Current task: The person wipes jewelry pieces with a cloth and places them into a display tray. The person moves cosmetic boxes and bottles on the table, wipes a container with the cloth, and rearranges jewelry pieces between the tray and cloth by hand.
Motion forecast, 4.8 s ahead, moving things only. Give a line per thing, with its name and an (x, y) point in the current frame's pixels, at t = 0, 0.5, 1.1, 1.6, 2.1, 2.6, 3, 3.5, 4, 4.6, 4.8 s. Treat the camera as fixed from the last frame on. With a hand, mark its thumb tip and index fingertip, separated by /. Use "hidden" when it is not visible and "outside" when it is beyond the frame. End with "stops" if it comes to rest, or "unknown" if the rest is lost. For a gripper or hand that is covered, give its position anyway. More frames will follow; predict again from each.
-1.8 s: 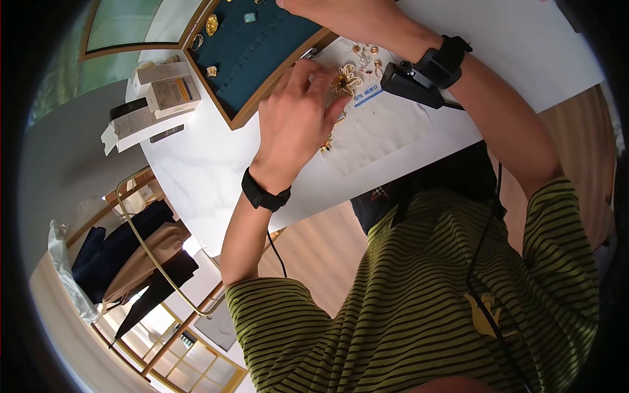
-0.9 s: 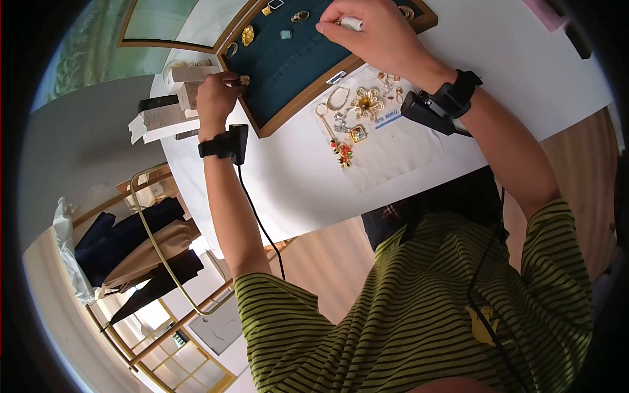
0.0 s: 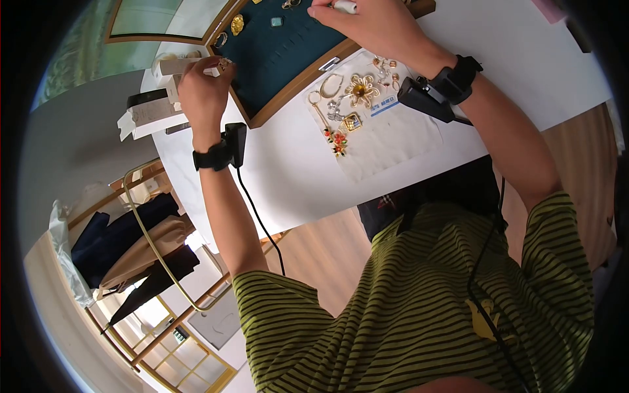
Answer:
small ornate gold brooch: (224, 65) (343, 111) (374, 124) stops
turquoise square earring: (276, 22) (276, 22) (276, 22) (276, 22) (276, 22) (278, 22) (266, 26) (282, 37) (365, 141) stops
left hand: (231, 66)/(218, 59) (341, 123)/(335, 102) (371, 137)/(369, 116) (324, 110)/(325, 101) (256, 48)/(252, 44) (279, 26)/(271, 18) (269, 28)/(262, 21) (285, 46)/(281, 32) (359, 150)/(362, 134) (265, 30)/(259, 18) (273, 27)/(269, 18)

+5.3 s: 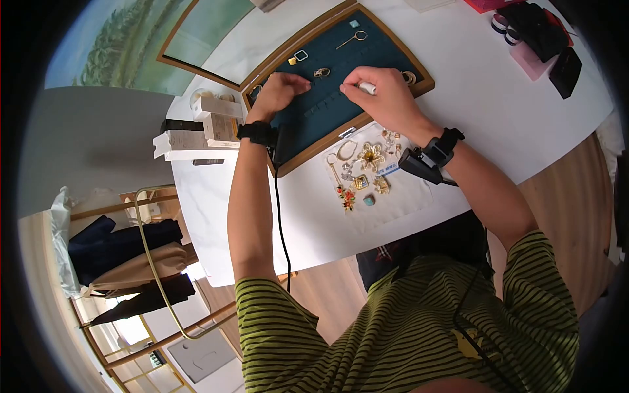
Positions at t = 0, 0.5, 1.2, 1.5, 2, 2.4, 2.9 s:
left hand: (307, 87)/(308, 86) (310, 86)/(309, 85) (311, 94)/(308, 84) (306, 87)/(306, 85) (307, 86)/(307, 86) (295, 78)/(301, 79) (286, 68)/(292, 69)

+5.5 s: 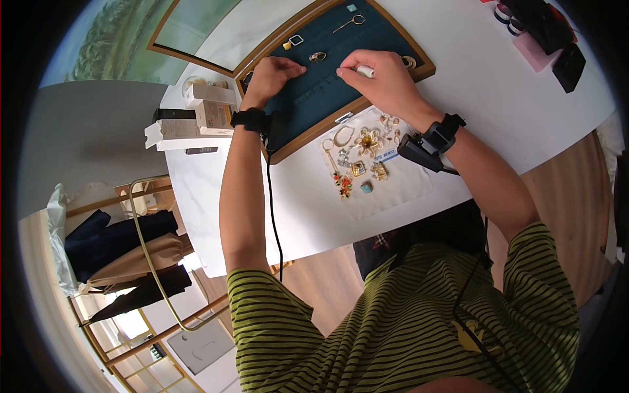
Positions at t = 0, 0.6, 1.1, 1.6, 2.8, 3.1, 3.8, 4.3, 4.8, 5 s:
dark antique-gold ornament: (317, 57) (317, 57) (317, 57) (317, 57) (318, 56) (319, 53) (339, 139) (352, 203) (358, 198) (357, 198)
left hand: (301, 70)/(300, 69) (281, 50)/(284, 54) (292, 60)/(296, 65) (278, 67)/(292, 56) (304, 63)/(313, 50) (310, 60)/(312, 51) (294, 42)/(286, 47) (345, 206)/(347, 197) (354, 202)/(352, 193) (353, 193)/(349, 189)

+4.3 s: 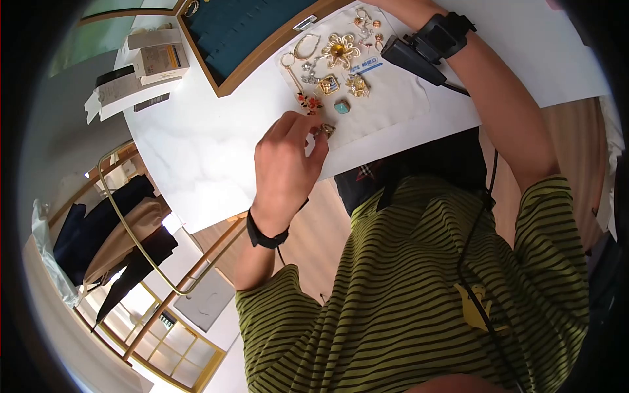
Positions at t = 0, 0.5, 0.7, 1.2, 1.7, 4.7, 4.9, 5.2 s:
gold hoop earring: outside outside outside outside outside hidden (370, 103) (370, 103)
left hand: (316, 135)/(317, 122) (327, 128)/(324, 117) (324, 116)/(317, 111) (272, 10)/(262, 43) (236, 10)/(231, 47) unknown

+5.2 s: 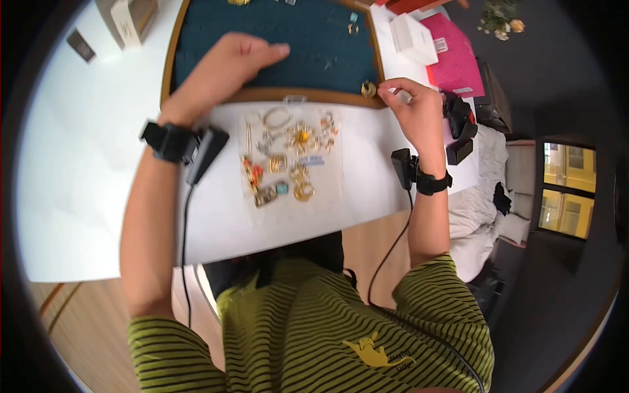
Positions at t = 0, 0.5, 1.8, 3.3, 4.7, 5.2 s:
gold hoop earring: (369, 89) (367, 88) (291, 205) stops
thin gold pin with ring: (347, 26) (347, 26) hidden (347, 24) (335, 184) (320, 172)
small white roll: (403, 95) (386, 86) (323, 211) (367, 20) (360, 185) (346, 176)
right hand: (381, 96)/(384, 89) (374, 93)/(381, 88) (296, 211)/(306, 208) (358, 32)/(359, 21) (345, 192)/(347, 185) (332, 182)/(334, 178)

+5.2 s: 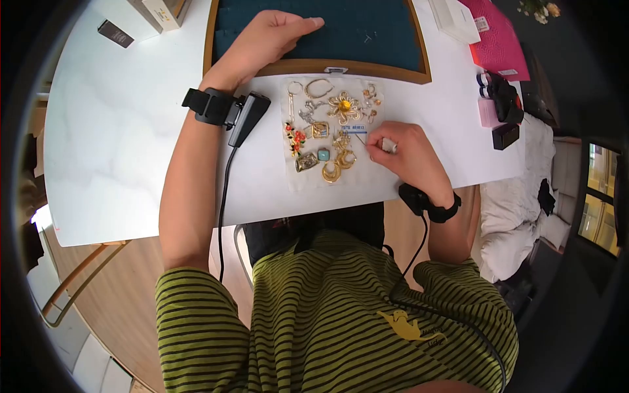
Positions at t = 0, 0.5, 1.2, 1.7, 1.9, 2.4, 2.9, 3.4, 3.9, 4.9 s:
thin gold pin with ring: (363, 141) (374, 152) stops
gold and silver double-square earring: outside outside outside outside (372, 26) (375, 151) (362, 153) (363, 159) stops
round gold flower brooch: outside outside outside outside outside outside outside outside outside (390, 137)
small white roll: (388, 145) (428, 20) hidden hidden hidden (394, 132) (376, 130) (410, 126) (448, 159) (432, 161)
left hand: (318, 24)/(289, 47) (320, 24)/(287, 45) (320, 25)/(284, 46) (325, 23)/(300, 46) (325, 23)/(302, 45) (316, 19)/(288, 37) (315, 17)/(283, 35) (315, 14)/(286, 32) outside (385, 154)/(400, 114)
right hand: (374, 151)/(376, 147) (398, 16)/(404, 15) outside outside (383, 18)/(381, 21) (376, 148)/(376, 143) (366, 143)/(368, 139) (394, 134)/(400, 128) (427, 156)/(430, 160) (408, 161)/(410, 135)

